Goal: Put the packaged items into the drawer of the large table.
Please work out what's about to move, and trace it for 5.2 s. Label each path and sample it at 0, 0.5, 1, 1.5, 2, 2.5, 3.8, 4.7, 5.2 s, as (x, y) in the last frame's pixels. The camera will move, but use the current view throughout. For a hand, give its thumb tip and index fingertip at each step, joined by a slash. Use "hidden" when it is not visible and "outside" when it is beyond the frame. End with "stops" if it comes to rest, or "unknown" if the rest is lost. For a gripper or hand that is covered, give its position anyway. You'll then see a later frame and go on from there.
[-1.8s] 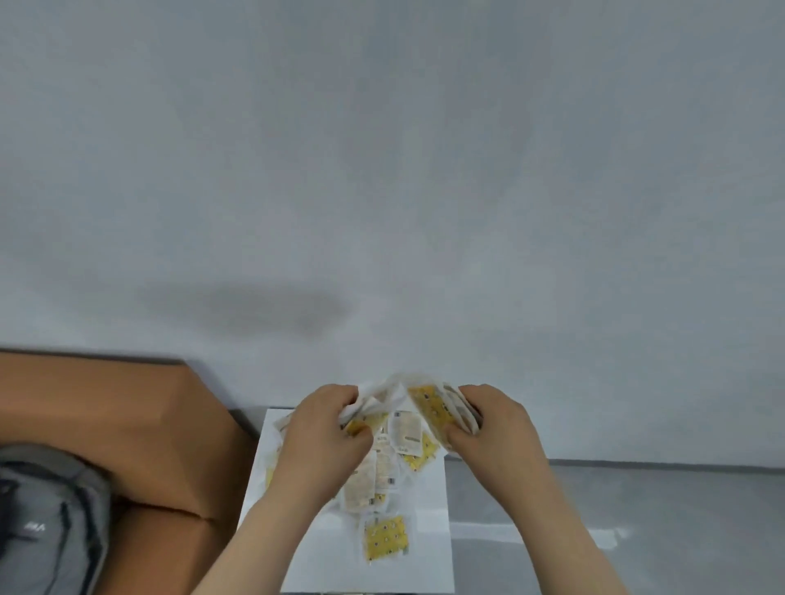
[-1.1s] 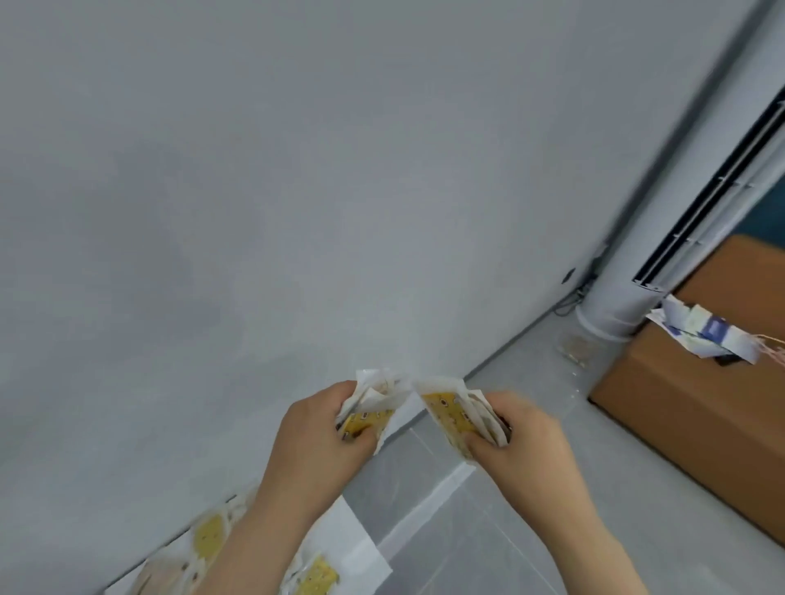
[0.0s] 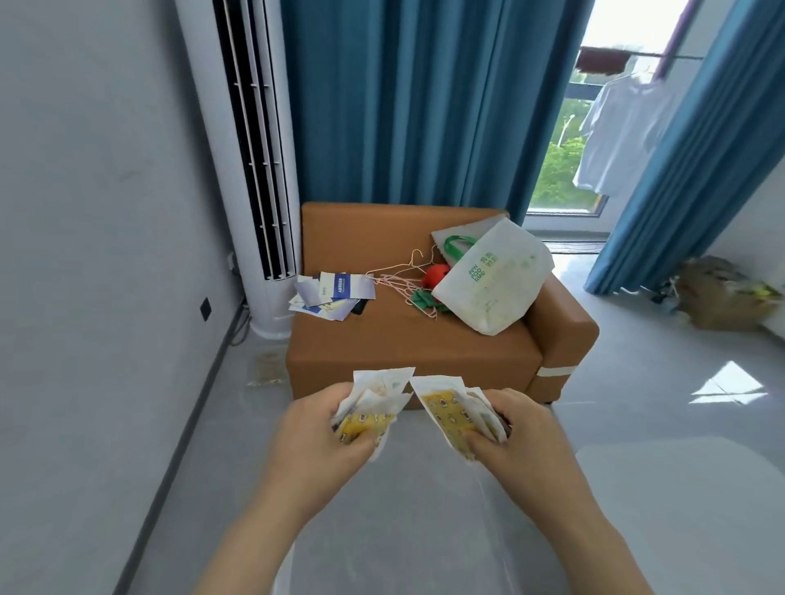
bunch of yellow and white packets: (373, 406) (435, 291) (503, 246) (537, 218) (602, 226) (681, 234) outside outside outside
stack of yellow-faced packets: (457, 413) (493, 312) (548, 264) (568, 225) (631, 232) (712, 258) outside outside outside
left hand: (372, 432)/(367, 417) (432, 297)/(429, 298) (500, 253)/(505, 247) (533, 220)/(530, 222) (595, 228)/(593, 227) (671, 238)/(667, 233) outside outside outside
right hand: (467, 433)/(475, 433) (495, 319)/(501, 322) (550, 267)/(555, 272) (568, 224)/(575, 234) (632, 227)/(638, 244) (714, 261)/(718, 262) outside outside outside

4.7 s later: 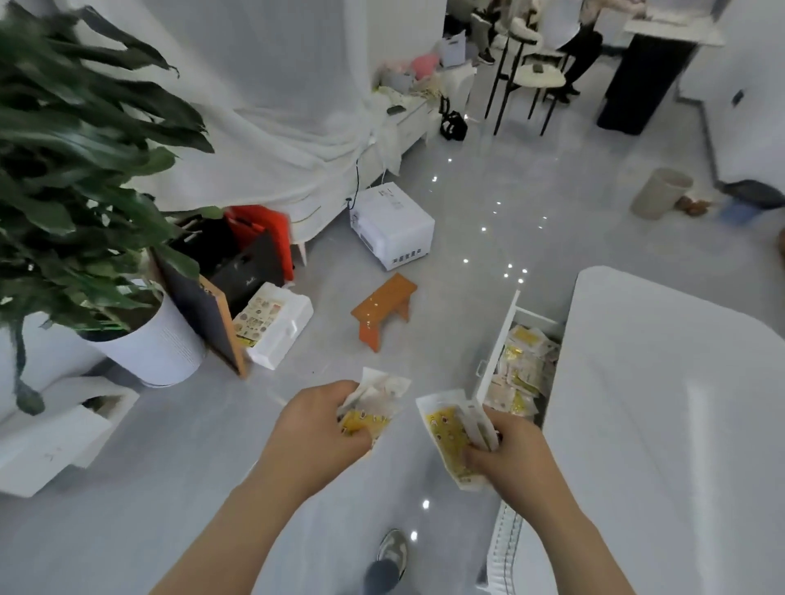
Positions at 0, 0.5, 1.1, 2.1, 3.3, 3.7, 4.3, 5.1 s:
bunch of yellow and white packets: (372, 406) (413, 336) (437, 277) (533, 275) (529, 355) (528, 375) stops
stack of yellow-faced packets: (456, 436) (488, 343) (476, 289) (569, 300) (528, 370) (525, 392) (520, 395) (517, 413)
left hand: (364, 427)/(349, 424) (417, 311)/(413, 307) (428, 222)/(424, 222) (537, 215)/(537, 210) (542, 317)/(547, 317) (532, 341)/(538, 340) (529, 344)/(536, 349) (544, 347)/(547, 347)
right hand: (475, 452)/(473, 449) (500, 346)/(502, 349) (475, 281)/(475, 279) (568, 290)/(570, 282) (527, 361)/(527, 358) (524, 381)/(527, 383) (521, 382)/(526, 389) (524, 414)/(532, 419)

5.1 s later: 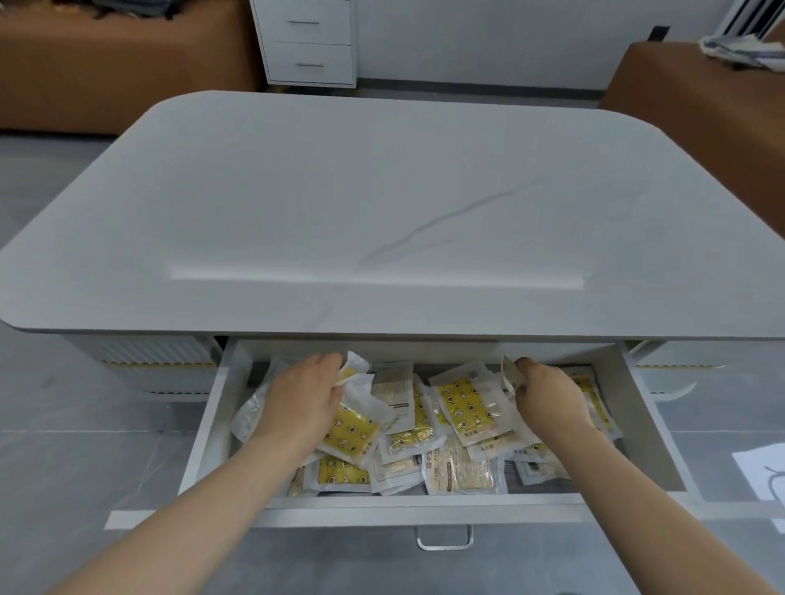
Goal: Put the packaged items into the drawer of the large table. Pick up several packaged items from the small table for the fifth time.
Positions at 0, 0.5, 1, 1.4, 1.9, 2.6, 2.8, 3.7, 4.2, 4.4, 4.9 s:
bunch of yellow and white packets: (350, 411) (408, 411) (409, 406) (410, 404) (410, 404) hidden hidden hidden hidden hidden hidden
stack of yellow-faced packets: (487, 407) (511, 412) (520, 445) (517, 436) (517, 436) hidden hidden hidden hidden hidden hidden
left hand: (345, 376)/(340, 371) (415, 370)/(420, 359) (430, 406)/(434, 384) (434, 414)/(437, 392) (463, 386)/(463, 372) unknown
right hand: (530, 385)/(518, 369) (523, 391)/(513, 386) (546, 454)/(527, 457) (541, 437)/(521, 405) (552, 394)/(535, 363) unknown

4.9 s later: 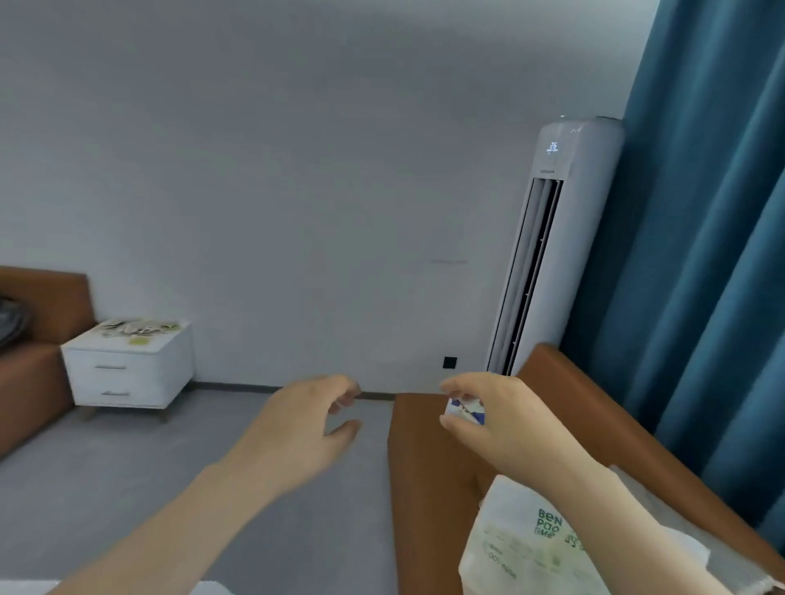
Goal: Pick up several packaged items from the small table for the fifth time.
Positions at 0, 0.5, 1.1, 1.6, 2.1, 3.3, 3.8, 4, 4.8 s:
left hand: (362, 423)/(362, 398) (324, 317)/(322, 308) (282, 276)/(281, 268) (240, 264)/(238, 259) (219, 259)/(216, 256) (136, 268)/(133, 268) (136, 297)/(129, 299) (137, 310)/(130, 313) (147, 336)/(131, 337)
right hand: (442, 411)/(434, 379) (363, 307)/(360, 295) (308, 267)/(303, 262) (266, 260)/(261, 257) (244, 253)/(240, 251) (173, 265)/(173, 267) (168, 289)/(169, 291) (166, 300)/(167, 302) (165, 326)/(165, 321)

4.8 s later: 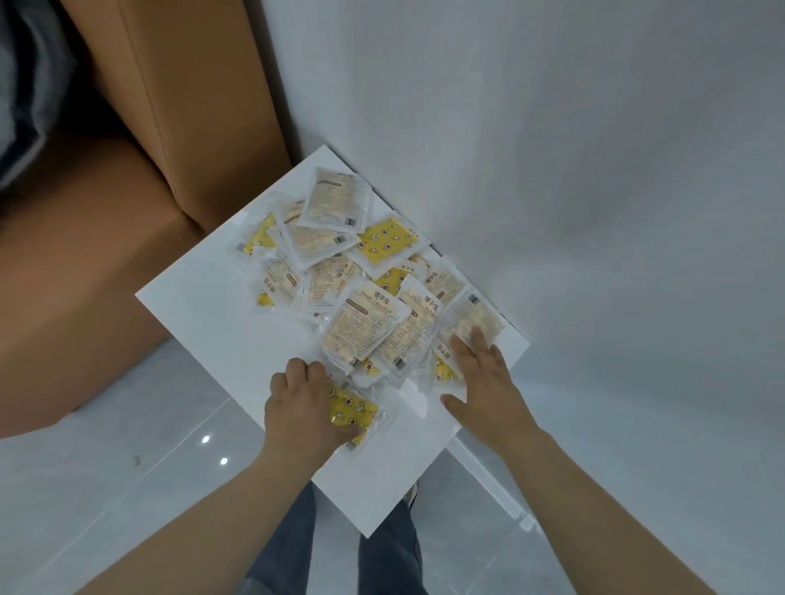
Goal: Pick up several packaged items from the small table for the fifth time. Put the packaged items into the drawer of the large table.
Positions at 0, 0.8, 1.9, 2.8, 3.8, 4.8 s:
bunch of packets with yellow front: (352, 411) (343, 410) (363, 357) (324, 328) (455, 303) hidden
bunch of packets with beige printed backs: (467, 331) (457, 362) (459, 376) (415, 355) (775, 464) hidden
left hand: (367, 430)/(323, 383) (356, 422)/(334, 392) (364, 368)/(353, 343) (325, 335)/(314, 314) (460, 354)/(459, 290) unknown
right hand: (443, 390)/(458, 330) (445, 372)/(489, 352) (461, 394)/(473, 380) (418, 373)/(431, 347) outside unknown

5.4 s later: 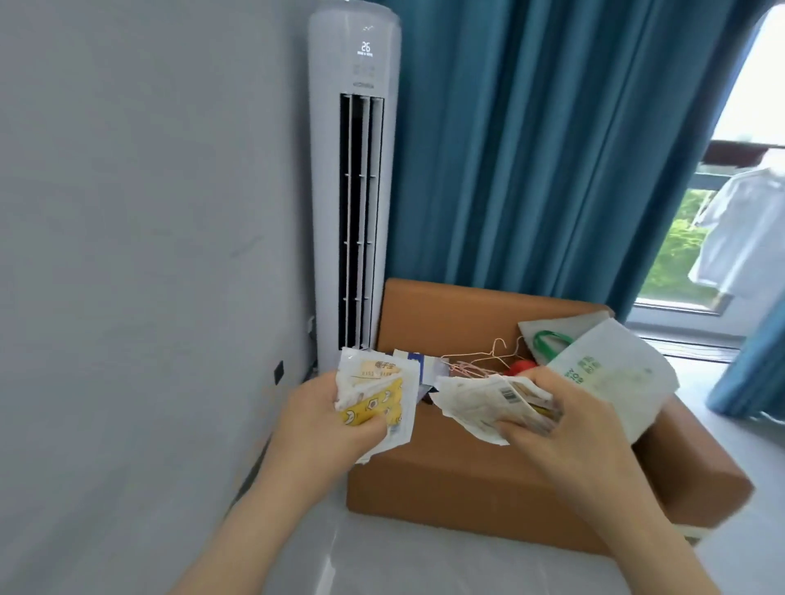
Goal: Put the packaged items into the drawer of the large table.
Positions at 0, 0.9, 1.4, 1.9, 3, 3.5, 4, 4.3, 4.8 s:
bunch of packets with yellow front: (375, 400) (698, 360) (757, 345) outside outside outside outside outside outside
bunch of packets with beige printed backs: (493, 406) outside outside outside outside outside outside outside outside
left hand: (376, 419)/(386, 394) (699, 368)/(703, 353) (751, 349)/(754, 345) outside outside outside outside outside outside
right hand: (503, 425)/(509, 408) outside outside outside outside outside outside outside outside

